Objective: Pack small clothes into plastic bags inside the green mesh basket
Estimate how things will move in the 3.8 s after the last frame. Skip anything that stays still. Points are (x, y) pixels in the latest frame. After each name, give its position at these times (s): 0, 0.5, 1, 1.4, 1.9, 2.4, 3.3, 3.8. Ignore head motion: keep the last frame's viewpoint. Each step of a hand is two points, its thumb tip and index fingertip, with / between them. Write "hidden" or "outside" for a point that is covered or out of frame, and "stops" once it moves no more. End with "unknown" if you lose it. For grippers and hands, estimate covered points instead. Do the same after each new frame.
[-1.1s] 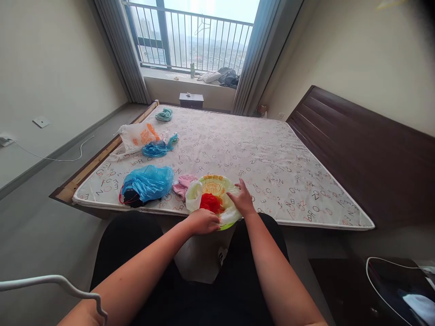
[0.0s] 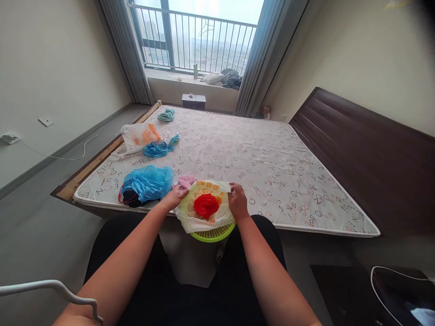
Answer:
white plastic bag with red cloth inside: (206, 206) (206, 214) (207, 212) (207, 211) (210, 204) (210, 194) (211, 192) (214, 193)
green mesh basket: (211, 215) (210, 218) (213, 219) (214, 217) (214, 206) (216, 197) stops
left hand: (190, 190)/(187, 189) (193, 194)/(191, 202) (189, 191)/(185, 195) (187, 189)/(185, 189) (190, 197)/(190, 194) (190, 188)/(186, 185) (161, 172)/(159, 178) (178, 176)/(185, 175)
right hand: (230, 192)/(230, 192) (227, 192)/(228, 188) (228, 193)/(229, 191) (229, 193)/(229, 190) (239, 188)/(243, 191) (237, 189)/(242, 189) (254, 189)/(253, 191) (255, 185)/(249, 178)

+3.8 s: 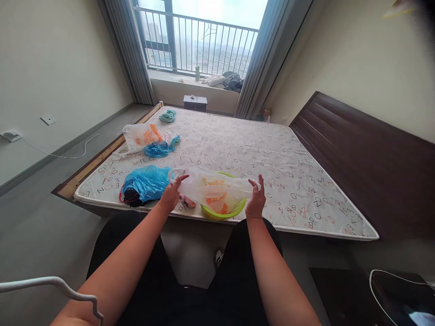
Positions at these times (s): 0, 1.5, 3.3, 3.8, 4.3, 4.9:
white plastic bag with red cloth inside: (215, 193) (210, 211) (211, 209) (211, 203) stops
left hand: (181, 176)/(187, 175) (209, 196)/(210, 205) (215, 203)/(216, 201) (215, 195)/(213, 199) (219, 200)/(215, 202) (211, 189)/(209, 193)
right hand: (256, 186)/(250, 179) (206, 200)/(203, 195) (205, 194)/(200, 197) (220, 185)/(218, 185) (217, 187)/(219, 187) (218, 196)/(214, 198)

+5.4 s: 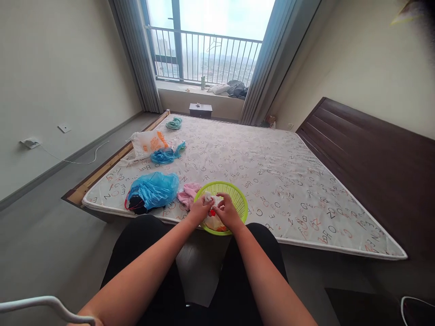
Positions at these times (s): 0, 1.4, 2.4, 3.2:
white plastic bag with red cloth inside: (214, 214) (218, 214) (227, 209) (224, 210)
left hand: (215, 201)/(212, 202) (215, 208)/(220, 205) (214, 216)/(218, 219) (204, 223)/(202, 224)
right hand: (214, 207)/(215, 196) (220, 198)/(219, 200) (251, 192)/(255, 198) (259, 192)/(258, 197)

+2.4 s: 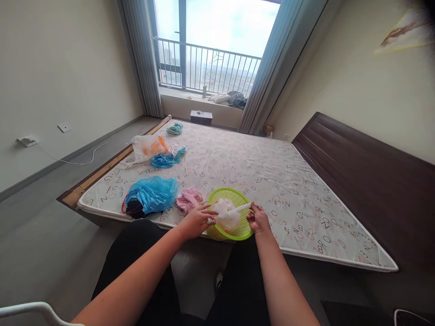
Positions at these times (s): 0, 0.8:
left hand: (214, 222)/(217, 226) (204, 228)/(202, 230)

